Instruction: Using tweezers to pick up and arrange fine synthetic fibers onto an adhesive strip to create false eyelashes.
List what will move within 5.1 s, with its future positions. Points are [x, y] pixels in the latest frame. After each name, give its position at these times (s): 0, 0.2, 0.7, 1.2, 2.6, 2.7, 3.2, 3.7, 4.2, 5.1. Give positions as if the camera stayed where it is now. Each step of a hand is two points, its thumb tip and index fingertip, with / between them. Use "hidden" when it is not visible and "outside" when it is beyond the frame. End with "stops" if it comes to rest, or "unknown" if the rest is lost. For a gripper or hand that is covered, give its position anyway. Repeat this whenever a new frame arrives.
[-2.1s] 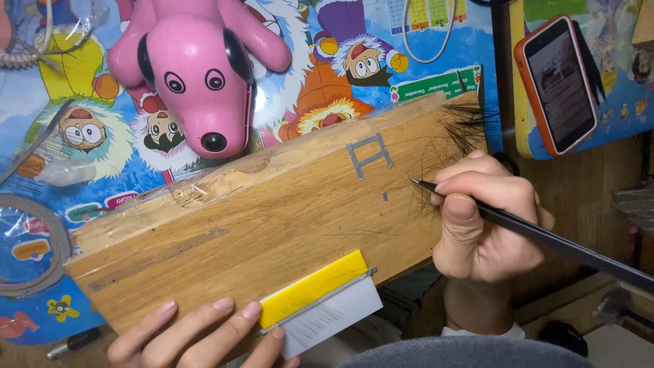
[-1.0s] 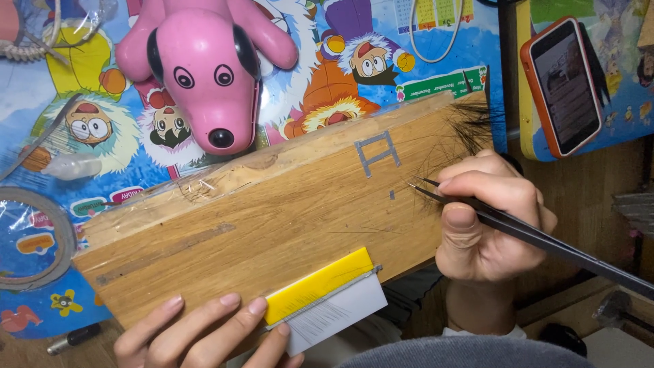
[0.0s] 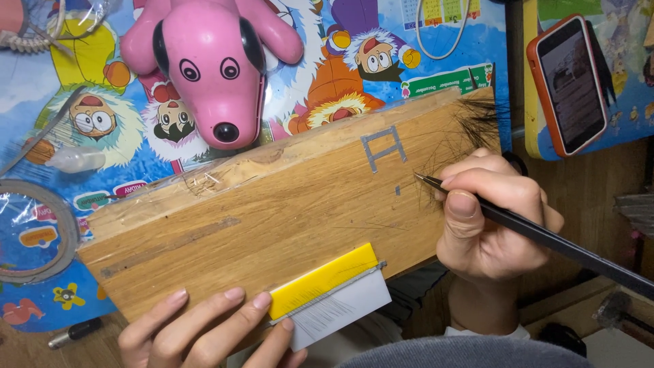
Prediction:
black tweezers: [533, 231] [532, 232] [532, 224] [549, 252] [622, 332] [622, 330] [629, 320] [619, 316] [637, 333] outside
left hand: [303, 346]/[291, 320] [304, 346]/[289, 320] [304, 347]/[290, 323] outside/[285, 325] [495, 275]/[482, 263] [489, 273]/[477, 267] [514, 312]/[511, 283] [510, 304]/[507, 297] [513, 306]/[513, 305] [502, 303]/[499, 303]
right hand: [459, 198]/[457, 180] [455, 196]/[456, 181] [465, 201]/[459, 180] [498, 231]/[476, 203] [609, 333]/[545, 270] [605, 324]/[562, 275] [615, 310]/[560, 266] [601, 314]/[559, 274] [622, 330]/[577, 284] outside/[593, 298]

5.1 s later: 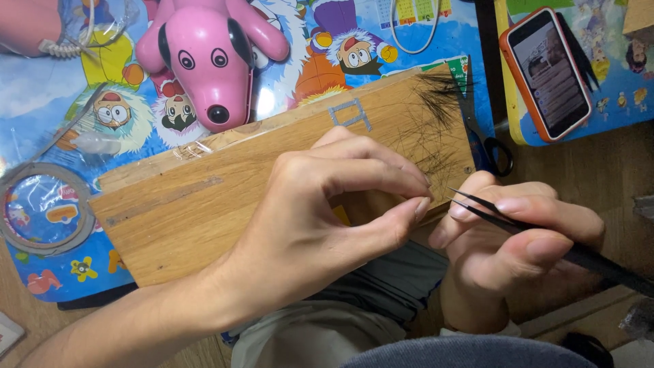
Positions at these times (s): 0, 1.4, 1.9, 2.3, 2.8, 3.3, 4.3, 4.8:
black tweezers: [570, 250] [508, 273] [561, 241] [568, 246] [561, 251] [543, 271] [522, 279] [513, 280]
left hand: [426, 206]/[425, 209] [417, 183]/[408, 191] [417, 195]/[436, 195] [425, 212]/[444, 214] [426, 220]/[435, 216] [426, 210]/[409, 191] [419, 203]/[420, 196] [420, 199]/[419, 202]
right hand: [555, 246]/[517, 211] [483, 247]/[474, 217] [550, 228]/[507, 209] [547, 234]/[508, 218] [542, 242]/[504, 221] [526, 256]/[502, 226] [497, 268]/[487, 230] [490, 265]/[484, 234]

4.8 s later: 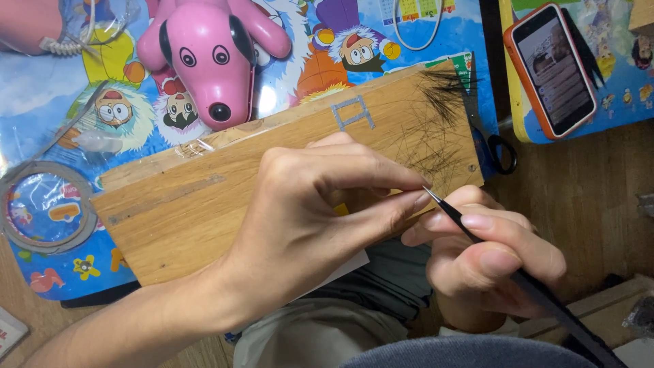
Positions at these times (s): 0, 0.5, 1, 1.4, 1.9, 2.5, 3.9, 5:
black tweezers: [521, 277] [553, 270] [578, 231] [505, 64] [455, 26] [453, 29] [445, 28] [442, 33]
left hand: [425, 196]/[424, 198] [424, 203]/[424, 203] [345, 122]/[379, 83] [262, 310]/[226, 246] [309, 308]/[261, 240] [294, 292]/[269, 241] [291, 284]/[269, 242] [287, 284]/[267, 242]
right hand: [498, 262]/[491, 230] [539, 254]/[523, 222] [562, 205]/[522, 193] [428, 55]/[411, 91] [378, 36]/[375, 70] [378, 33]/[376, 67] [386, 28]/[379, 64] [379, 37]/[374, 71]

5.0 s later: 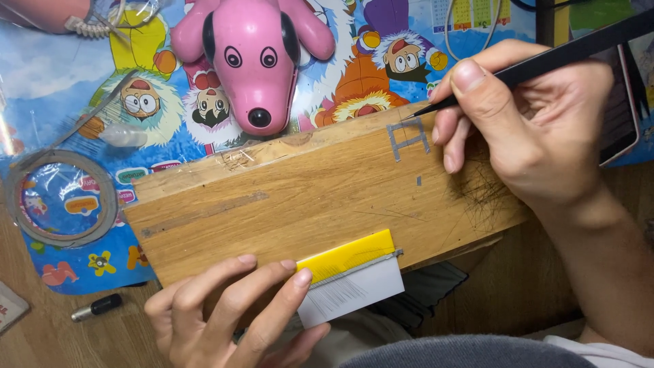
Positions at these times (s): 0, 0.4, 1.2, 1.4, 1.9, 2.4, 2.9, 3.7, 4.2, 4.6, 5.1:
black tweezers: [531, 67] [529, 68] [532, 71] [528, 72] [530, 78] [539, 68] [525, 73] [524, 71] [524, 73] [547, 85] [543, 120]
thin black lash fiber: [404, 130] [400, 125] [404, 115] [401, 115] [401, 118] [400, 120] [400, 122] [403, 127] [400, 121] hidden hidden
left hand: [322, 323]/[304, 274] [324, 321]/[304, 274] [322, 322]/[304, 274] [323, 322]/[302, 274] [322, 321]/[304, 274] [322, 323]/[304, 274] [322, 323]/[304, 274] [320, 323]/[302, 274] [320, 323]/[302, 274] [315, 325]/[303, 275] [301, 330]/[289, 276]
right hand: [455, 64]/[438, 97] [449, 61]/[435, 98] [466, 58]/[443, 89] [464, 61]/[440, 89] [465, 69]/[444, 97] [485, 55]/[459, 90] [454, 64]/[440, 97] [455, 64]/[439, 100] [455, 64]/[441, 97] [511, 78]/[473, 88] [521, 131]/[487, 131]

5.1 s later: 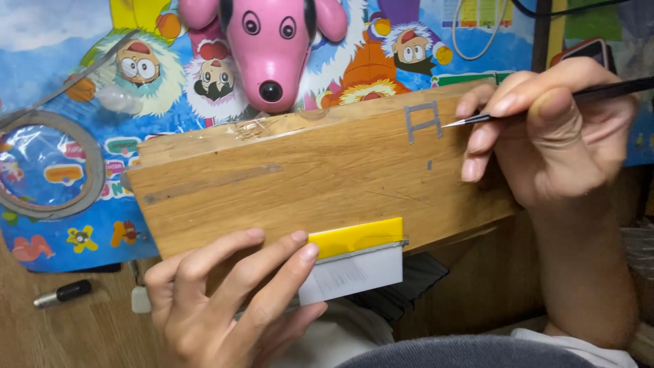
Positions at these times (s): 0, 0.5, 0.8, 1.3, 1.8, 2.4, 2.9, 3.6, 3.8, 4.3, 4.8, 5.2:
black tweezers: [572, 98] [643, 86] [573, 216] [462, 290] [442, 294] [414, 308] [412, 306] [410, 304] stops
thin black lash fiber: hidden hidden hidden [336, 288] [320, 281] hidden hidden hidden hidden hidden [308, 272] [307, 272]
left hand: [319, 300]/[307, 246] [326, 303]/[310, 245] [316, 306]/[313, 250] [297, 311]/[302, 245] [298, 309]/[304, 243] [299, 304]/[306, 246] [298, 297]/[306, 249] [294, 286]/[308, 250] [293, 280]/[308, 251] [285, 279]/[304, 251] [283, 293]/[296, 247] [281, 294]/[296, 254]
right hand: [554, 106]/[511, 111] [629, 86]/[582, 108] [595, 231]/[537, 224] [393, 307]/[373, 298] [372, 300]/[351, 296] [344, 300]/[340, 298] [341, 294]/[339, 296] stops

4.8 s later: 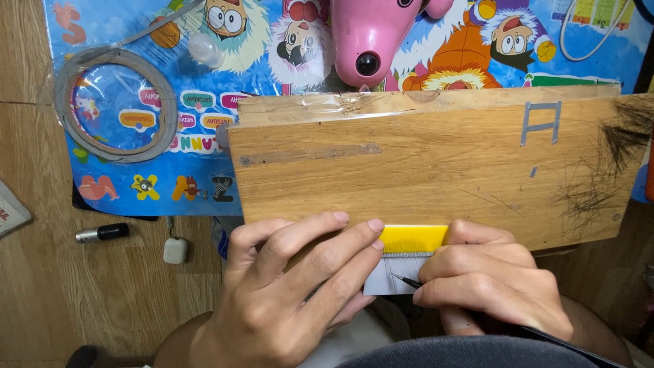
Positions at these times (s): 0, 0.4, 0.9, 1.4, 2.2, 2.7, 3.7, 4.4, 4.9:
left hand: [373, 290]/[382, 242] [373, 292]/[383, 250] [375, 267]/[387, 255] [372, 289]/[383, 248] [368, 270]/[386, 257] [366, 270]/[388, 257] [367, 270]/[386, 255] [371, 287]/[384, 249] [368, 292]/[383, 248]
right hand: [429, 296]/[418, 296] [434, 301]/[419, 297] [428, 296]/[418, 294] [431, 298]/[420, 296] [440, 307]/[421, 298] [435, 303]/[419, 296] [429, 300]/[415, 295] [429, 300]/[417, 293] [427, 293]/[416, 291]

